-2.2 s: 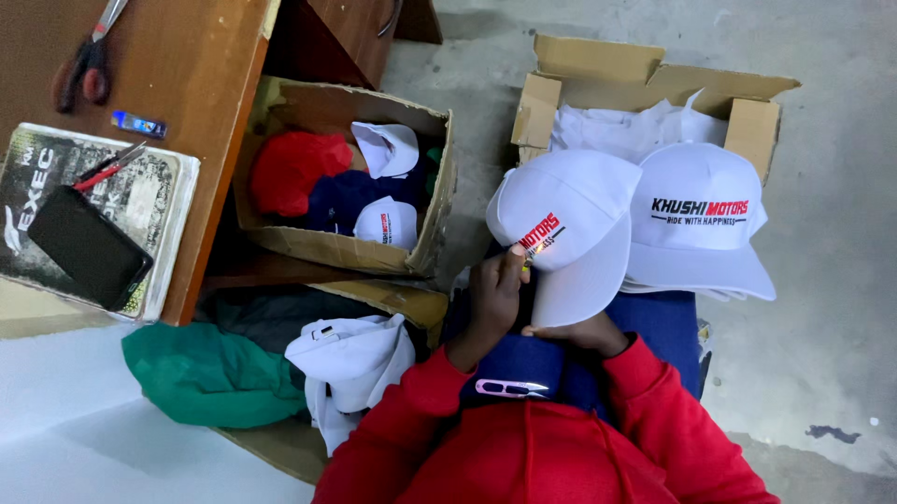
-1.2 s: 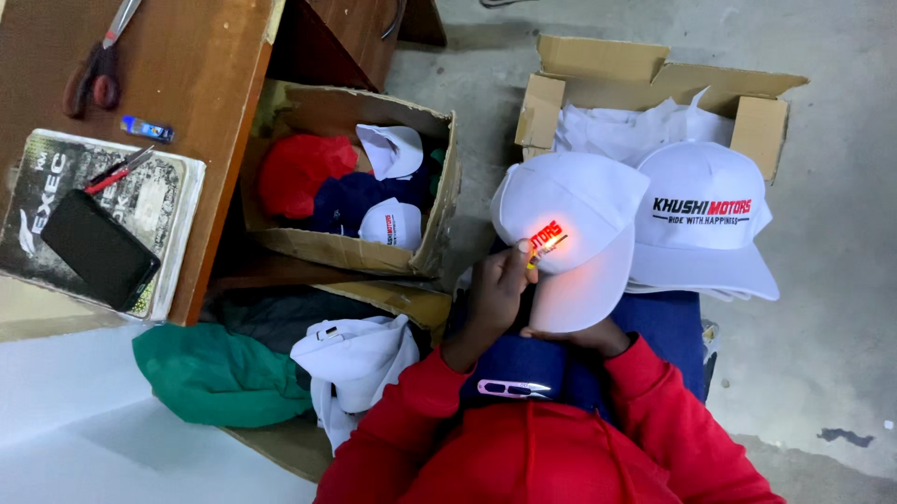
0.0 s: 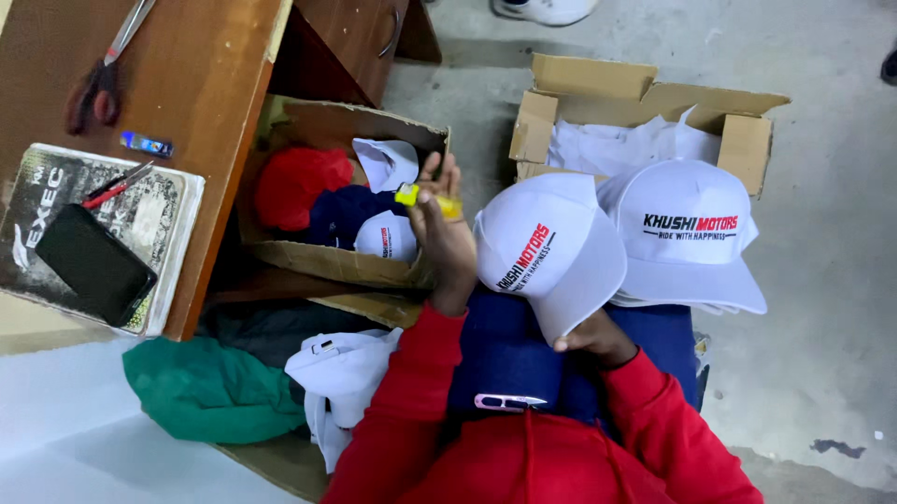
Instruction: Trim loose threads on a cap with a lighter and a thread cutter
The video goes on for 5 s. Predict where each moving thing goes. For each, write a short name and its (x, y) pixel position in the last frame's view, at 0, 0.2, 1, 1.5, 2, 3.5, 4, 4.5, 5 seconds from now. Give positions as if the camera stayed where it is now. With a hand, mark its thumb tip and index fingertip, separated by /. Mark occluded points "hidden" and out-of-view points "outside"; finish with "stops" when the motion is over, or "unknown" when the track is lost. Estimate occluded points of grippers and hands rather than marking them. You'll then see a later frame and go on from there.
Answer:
white embroidered cap: (549, 252) (555, 248) (566, 239) (567, 241) (564, 246) (349, 391) (346, 376) stops
yellow lighter: (428, 202) (512, 261) (497, 246) (528, 282) (523, 274) (319, 361) (543, 347) (564, 375) (564, 375)
pink thread cutter: (509, 402) (509, 402) (509, 402) (509, 402) (509, 402) (509, 402) (509, 402) (527, 401) (559, 284)
left hand: (422, 194)/(430, 175) (517, 262)/(538, 267) (504, 252)/(514, 239) (523, 259)/(533, 294) (510, 253)/(526, 288) (320, 378)/(321, 364) (536, 356)/(532, 346) (523, 408)/(532, 383) (577, 312)/(572, 291)
right hand: (547, 338)/(546, 306) (562, 332)/(550, 293) (562, 331)/(554, 279) (565, 343)/(563, 272) (592, 333)/(587, 281) (511, 318)/(495, 305) (540, 296)/(529, 291) (531, 324)/(527, 324) (535, 302)/(528, 306)

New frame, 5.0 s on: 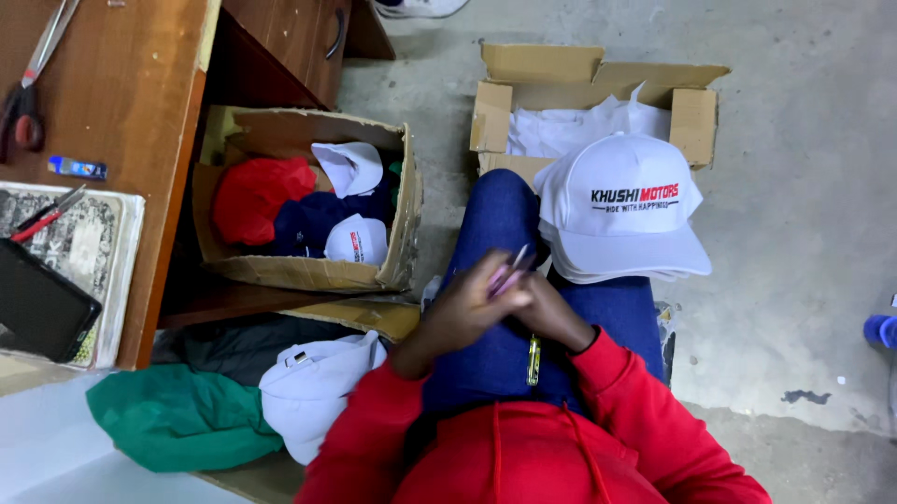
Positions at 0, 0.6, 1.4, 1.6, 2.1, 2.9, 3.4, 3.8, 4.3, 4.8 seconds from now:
white embroidered cap: (626, 204) (637, 163) (495, 248) (500, 247) (511, 253) stops
pink thread cutter: (509, 272) (567, 241) (509, 269) (498, 274) (471, 287) (473, 274) (474, 271) (474, 271) (482, 269) (474, 273)
left hand: (527, 296)/(523, 276) (582, 233)/(584, 213) (538, 286)/(519, 275) (542, 291)/(534, 263) (476, 292)/(479, 260) (477, 284)/(491, 263) (479, 284)/(493, 265) (478, 284)/(494, 264) (487, 282)/(501, 262) (482, 284)/(491, 265)
right hand: (490, 291)/(485, 296) (503, 280)/(504, 287) (546, 264)/(505, 265) (563, 260)/(523, 272) (547, 246)/(511, 232) (542, 235)/(509, 227) stops

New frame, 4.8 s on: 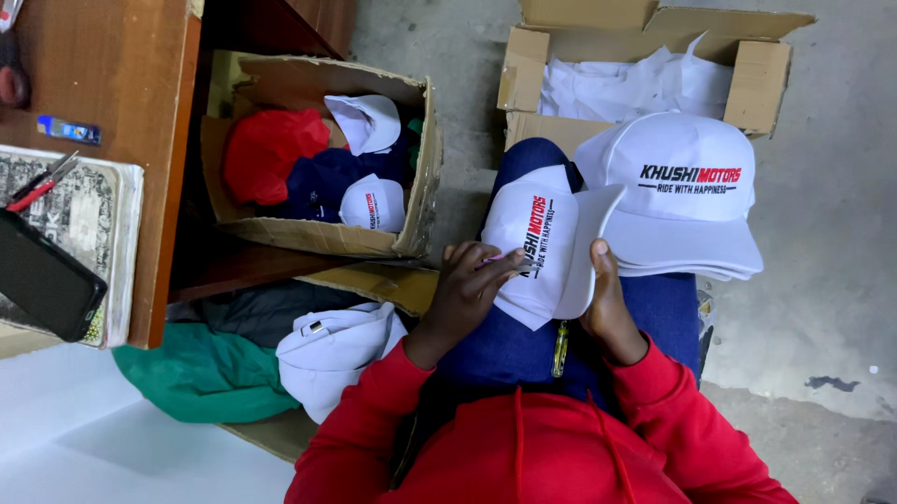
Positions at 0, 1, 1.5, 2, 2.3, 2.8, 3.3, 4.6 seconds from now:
right hand: (598, 226)/(554, 216) (581, 244)/(544, 218) (588, 239)/(547, 213) stops

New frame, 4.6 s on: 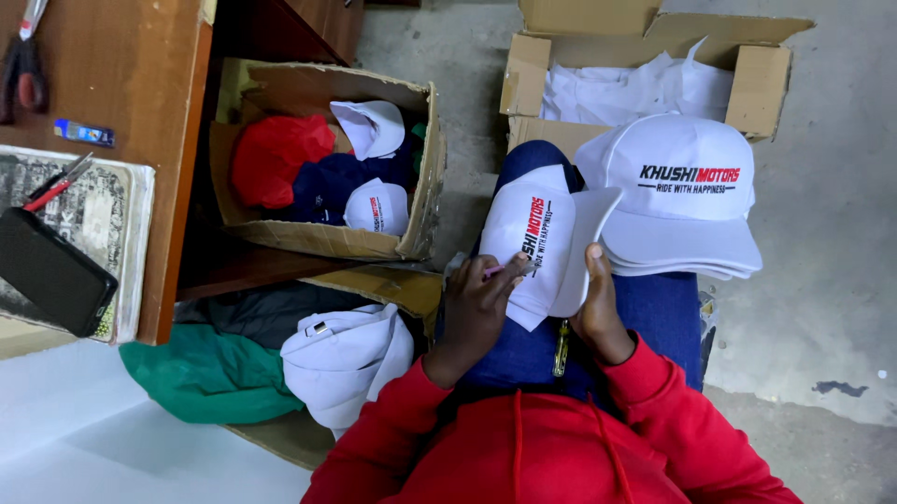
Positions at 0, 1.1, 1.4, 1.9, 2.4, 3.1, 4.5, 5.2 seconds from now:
right hand: (593, 235)/(564, 213) (587, 251)/(553, 222) (583, 251)/(551, 224) (591, 244)/(552, 224) (582, 251)/(551, 227) (581, 254)/(541, 228) (579, 259)/(549, 216) (574, 278)/(548, 232)

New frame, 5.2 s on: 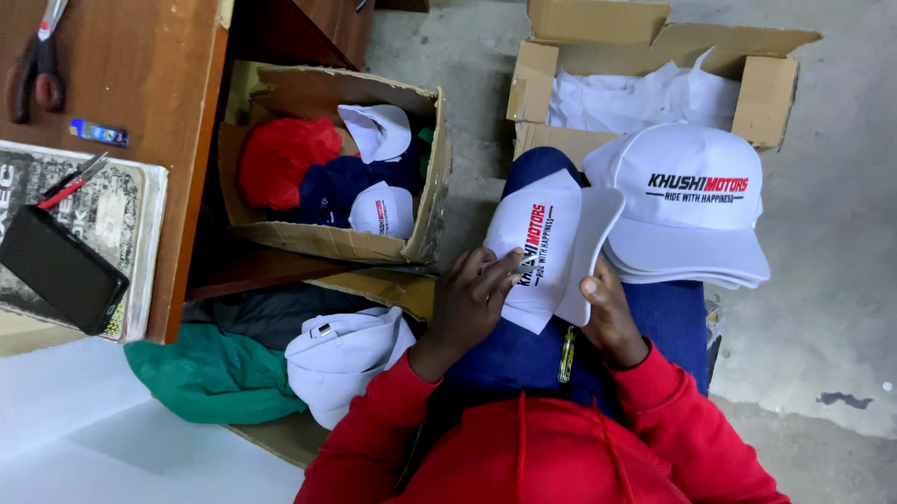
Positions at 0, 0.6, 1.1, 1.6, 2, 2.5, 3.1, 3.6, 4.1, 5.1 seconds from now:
right hand: (582, 282)/(556, 235) (576, 287)/(554, 240) (585, 282)/(557, 237) (579, 302)/(557, 248) (567, 306)/(548, 249) (562, 310)/(554, 256) (566, 306)/(556, 251) (569, 307)/(558, 245) (569, 318)/(555, 254) (555, 323)/(550, 254)

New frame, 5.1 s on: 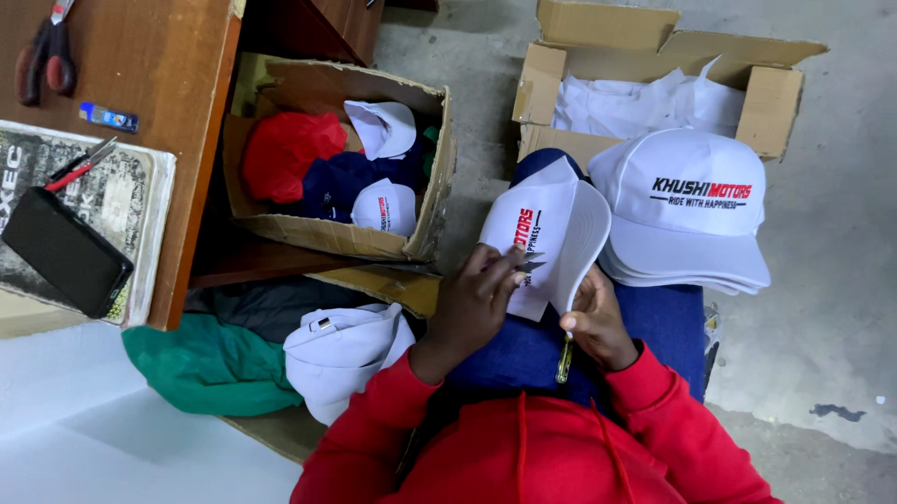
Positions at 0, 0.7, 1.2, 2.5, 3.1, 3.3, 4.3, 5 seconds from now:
pink thread cutter: (516, 266) (500, 264) (502, 264) (496, 264) (506, 261) (500, 262) (504, 264) (510, 264)
right hand: (557, 323)/(555, 255) (565, 320)/(563, 251) (564, 323)/(563, 249) (571, 320)/(567, 248) (571, 328)/(567, 257) (570, 328)/(567, 259) (568, 324)/(569, 254) (570, 338)/(571, 261)

